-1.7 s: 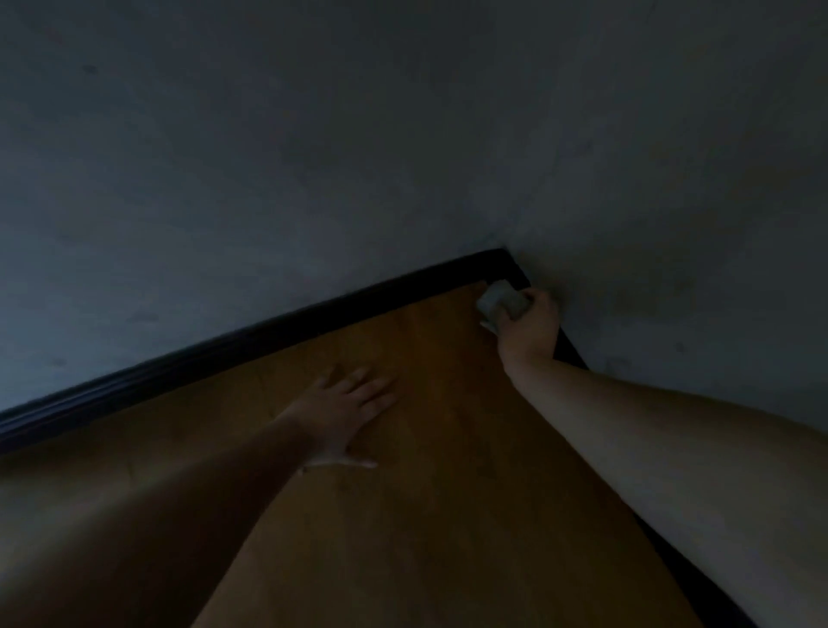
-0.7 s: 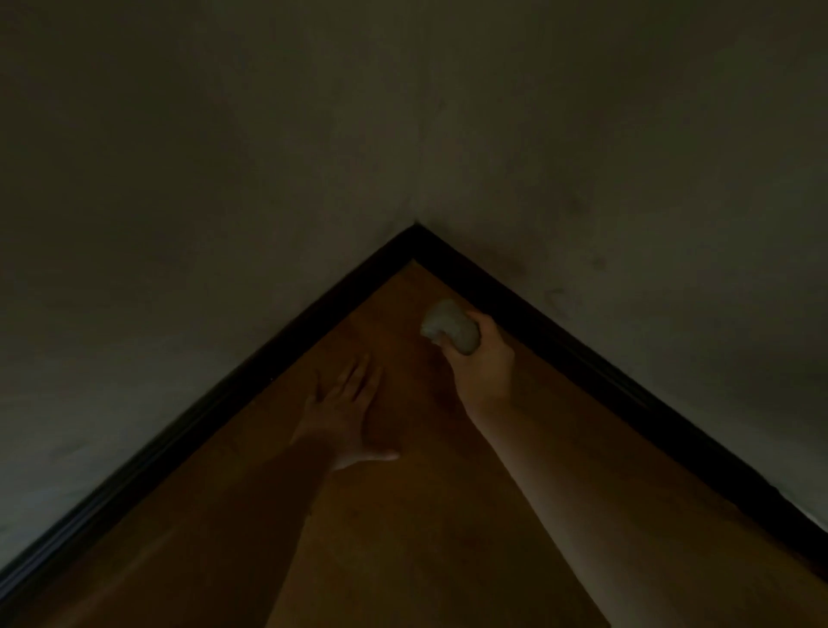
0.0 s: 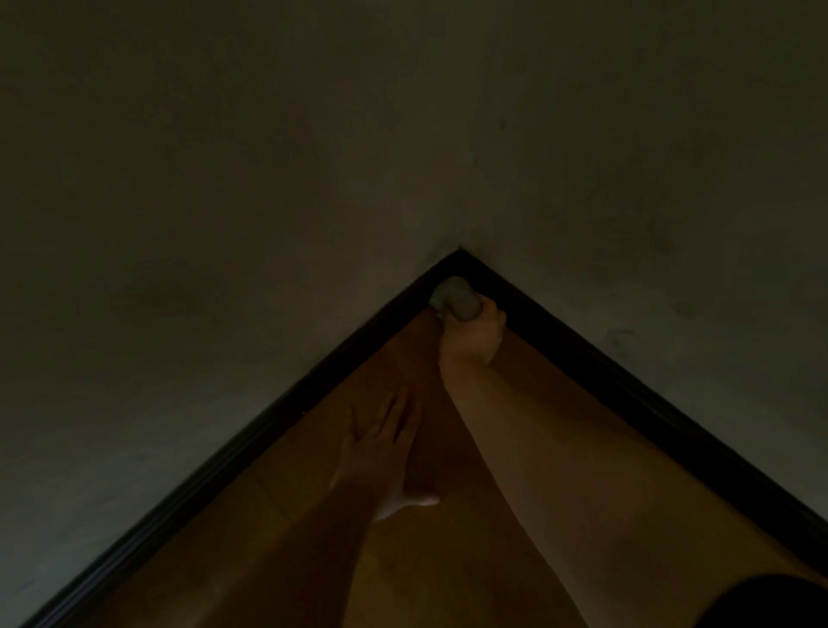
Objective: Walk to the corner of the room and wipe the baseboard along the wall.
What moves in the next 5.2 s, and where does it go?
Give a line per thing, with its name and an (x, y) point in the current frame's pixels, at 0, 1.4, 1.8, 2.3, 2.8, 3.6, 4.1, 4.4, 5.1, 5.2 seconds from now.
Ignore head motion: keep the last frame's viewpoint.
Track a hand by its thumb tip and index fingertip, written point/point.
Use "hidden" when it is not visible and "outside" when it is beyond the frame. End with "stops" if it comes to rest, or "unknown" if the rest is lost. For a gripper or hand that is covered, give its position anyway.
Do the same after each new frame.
gray rag: (454, 298) (638, 444) (720, 511) (578, 437) (472, 304) (527, 339) (649, 443) (622, 443) (473, 306) (463, 294)
left hand: (438, 499)/(417, 397) (456, 532)/(457, 413) (455, 529)/(458, 415) (459, 553)/(470, 428) (454, 551)/(475, 430) (457, 554)/(474, 427) (462, 551)/(472, 425) (460, 551)/(471, 425) stops
right hand: (453, 305)/(468, 298) (625, 445)/(649, 446) (702, 514)/(734, 516) (558, 443)/(586, 442) (459, 313)/(484, 312) (521, 343)/(539, 342) (637, 446)/(661, 439) (610, 449)/(635, 428) (469, 319)/(479, 289) (461, 310)/(471, 279)

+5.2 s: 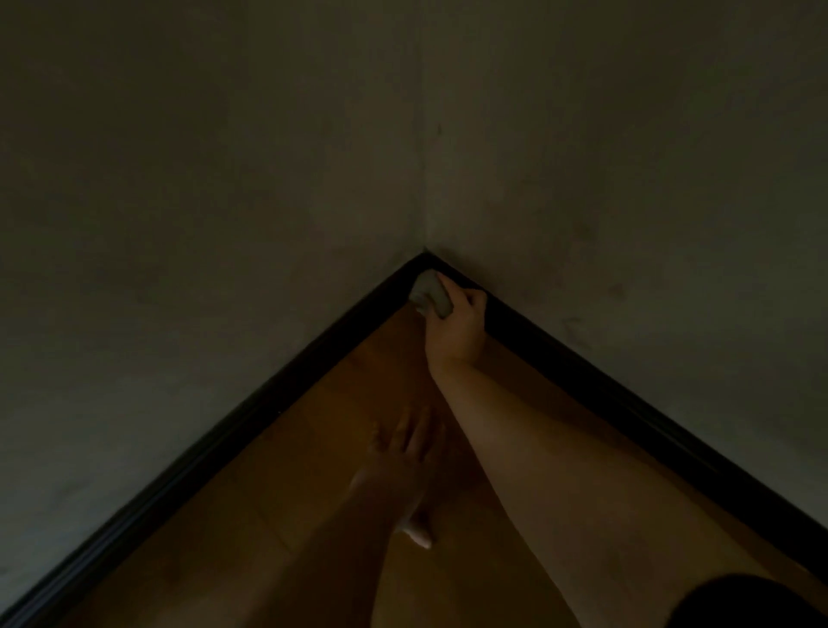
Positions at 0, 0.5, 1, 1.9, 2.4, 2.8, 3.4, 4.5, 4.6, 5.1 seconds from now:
gray rag: (430, 293) (428, 276) (519, 347) (705, 492) (670, 491) (707, 508) (644, 458) (799, 600) (756, 560) (674, 486)
left hand: (426, 540)/(445, 422) (427, 541)/(445, 425) (428, 543)/(440, 420) (512, 610)/(541, 488) (508, 609)/(539, 486) outside/(578, 522) outside/(610, 548) stops
right hand: (428, 308)/(436, 278) (427, 277)/(441, 259) (517, 346)/(530, 328) (694, 491)/(721, 478) (656, 491)/(689, 490) (697, 513)/(727, 512) (637, 461)/(663, 461) (777, 604)/outside (735, 565)/(789, 548) (663, 496)/(698, 486)

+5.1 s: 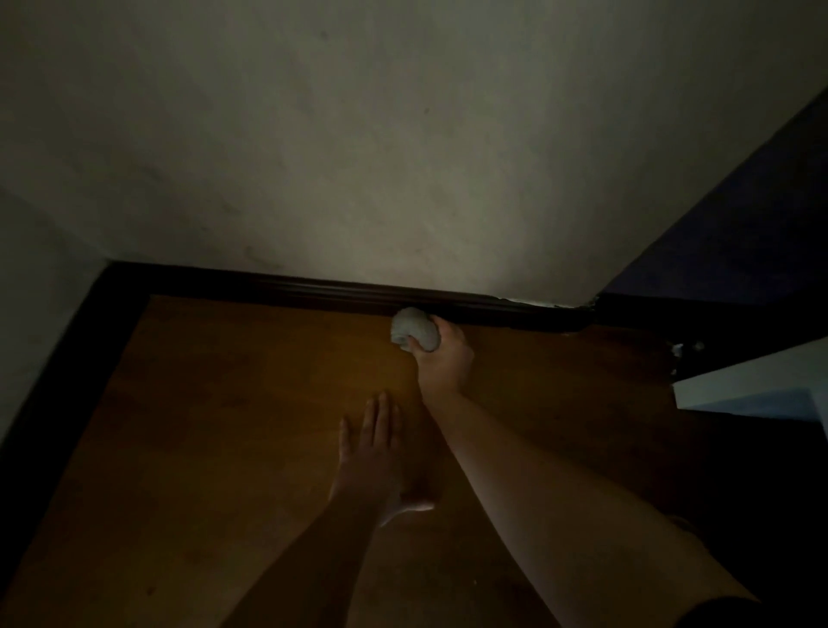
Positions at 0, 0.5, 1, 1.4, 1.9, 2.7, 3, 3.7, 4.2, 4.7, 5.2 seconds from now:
gray rag: (414, 329) (563, 343) (503, 343) (398, 311) (515, 323) (445, 317) (396, 295) (588, 319) (598, 337) (464, 317) (633, 354)
left hand: (436, 502)/(392, 402) (437, 502)/(393, 400) (435, 500)/(393, 401) (436, 500)/(394, 401) (432, 500)/(390, 400) (433, 506)/(393, 400) (431, 506)/(395, 400) (431, 502)/(392, 398) (430, 503)/(393, 397) (434, 502)/(395, 399) (453, 513)/(457, 401)
right hand: (409, 341)/(430, 319) (551, 351)/(571, 336) (483, 352)/(505, 340) (390, 312)/(412, 307) (510, 326)/(524, 316) (438, 318)/(458, 305) (393, 298)/(409, 285) (582, 319)/(592, 313) (592, 341)/(608, 336) (460, 317)/(477, 312) (629, 355)/(643, 351)

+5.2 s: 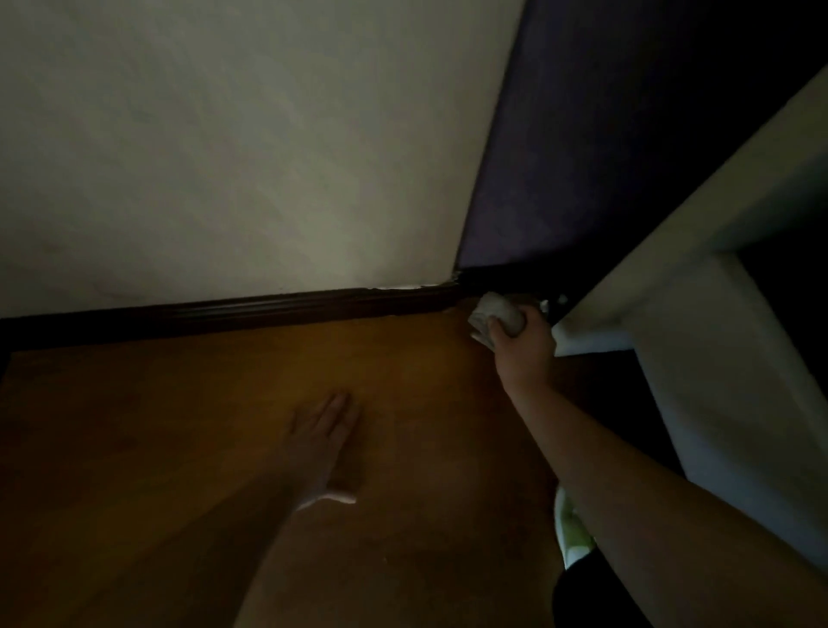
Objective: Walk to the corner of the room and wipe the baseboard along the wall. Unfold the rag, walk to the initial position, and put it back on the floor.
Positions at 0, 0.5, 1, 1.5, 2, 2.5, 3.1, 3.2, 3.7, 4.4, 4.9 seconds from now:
gray rag: (495, 317) (510, 279) (479, 290) (509, 290) (477, 302) (479, 304) (549, 287) (620, 271) (535, 371) hidden hidden
left hand: (360, 501)/(348, 394) (434, 477)/(401, 387) (438, 477)/(404, 388) (439, 478)/(404, 389) (438, 476)/(403, 390) (436, 477)/(403, 390) (390, 294)/(388, 282) (393, 266)/(419, 263) (511, 314)/(511, 364) unknown
right hand: (491, 318)/(504, 312) (507, 290)/(523, 270) (475, 299)/(483, 274) (510, 300)/(528, 277) (472, 310)/(481, 289) (476, 309)/(479, 288) (534, 312)/(532, 236) (600, 298)/(604, 215) (531, 406)/(521, 336) unknown

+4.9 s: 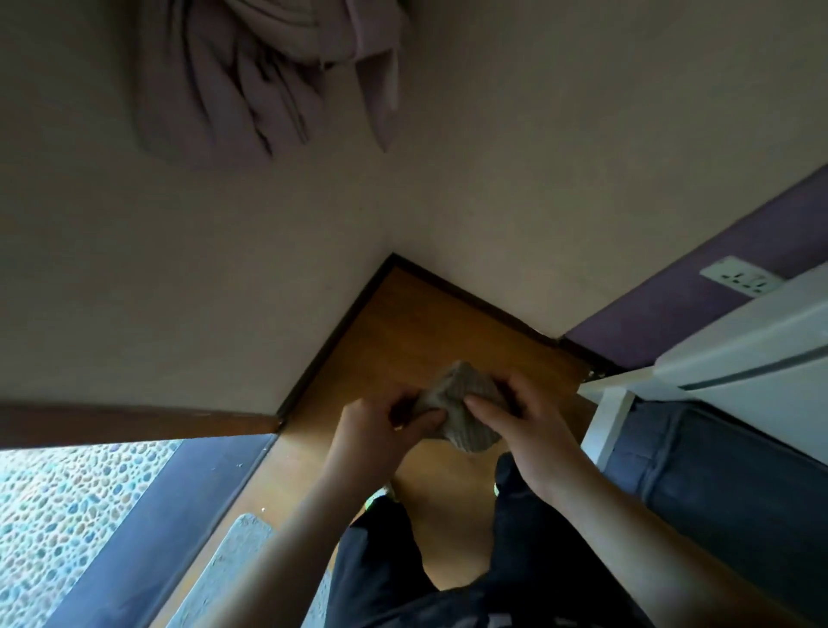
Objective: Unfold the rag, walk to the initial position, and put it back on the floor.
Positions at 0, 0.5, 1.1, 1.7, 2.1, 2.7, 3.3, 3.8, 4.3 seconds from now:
gray rag: (462, 407) (499, 513) (423, 549) outside outside outside outside outside outside
left hand: (442, 418)/(435, 410) (456, 500)/(454, 467) (338, 541)/(361, 564) outside/(201, 575) outside/(218, 591) outside outside outside outside
right hand: (468, 398)/(468, 381) (525, 448)/(480, 437) (471, 477)/(437, 453) (279, 626)/(284, 553) outside/(223, 625) outside outside/(367, 587) outside outside/(402, 627)

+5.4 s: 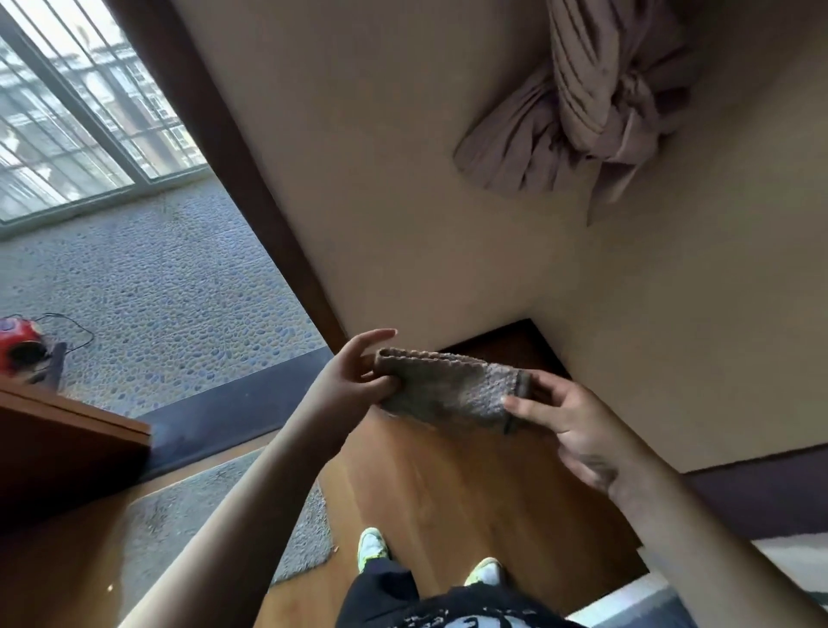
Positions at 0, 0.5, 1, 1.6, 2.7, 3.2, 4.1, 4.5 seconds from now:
gray rag: (450, 388) (378, 415) (143, 470) outside outside outside outside outside
left hand: (399, 383)/(398, 335) (342, 388)/(368, 388) (104, 421)/(138, 414) outside outside outside outside outside
right hand: (506, 404)/(496, 375) (386, 390)/(370, 381) (211, 371)/(231, 364) outside outside outside outside outside

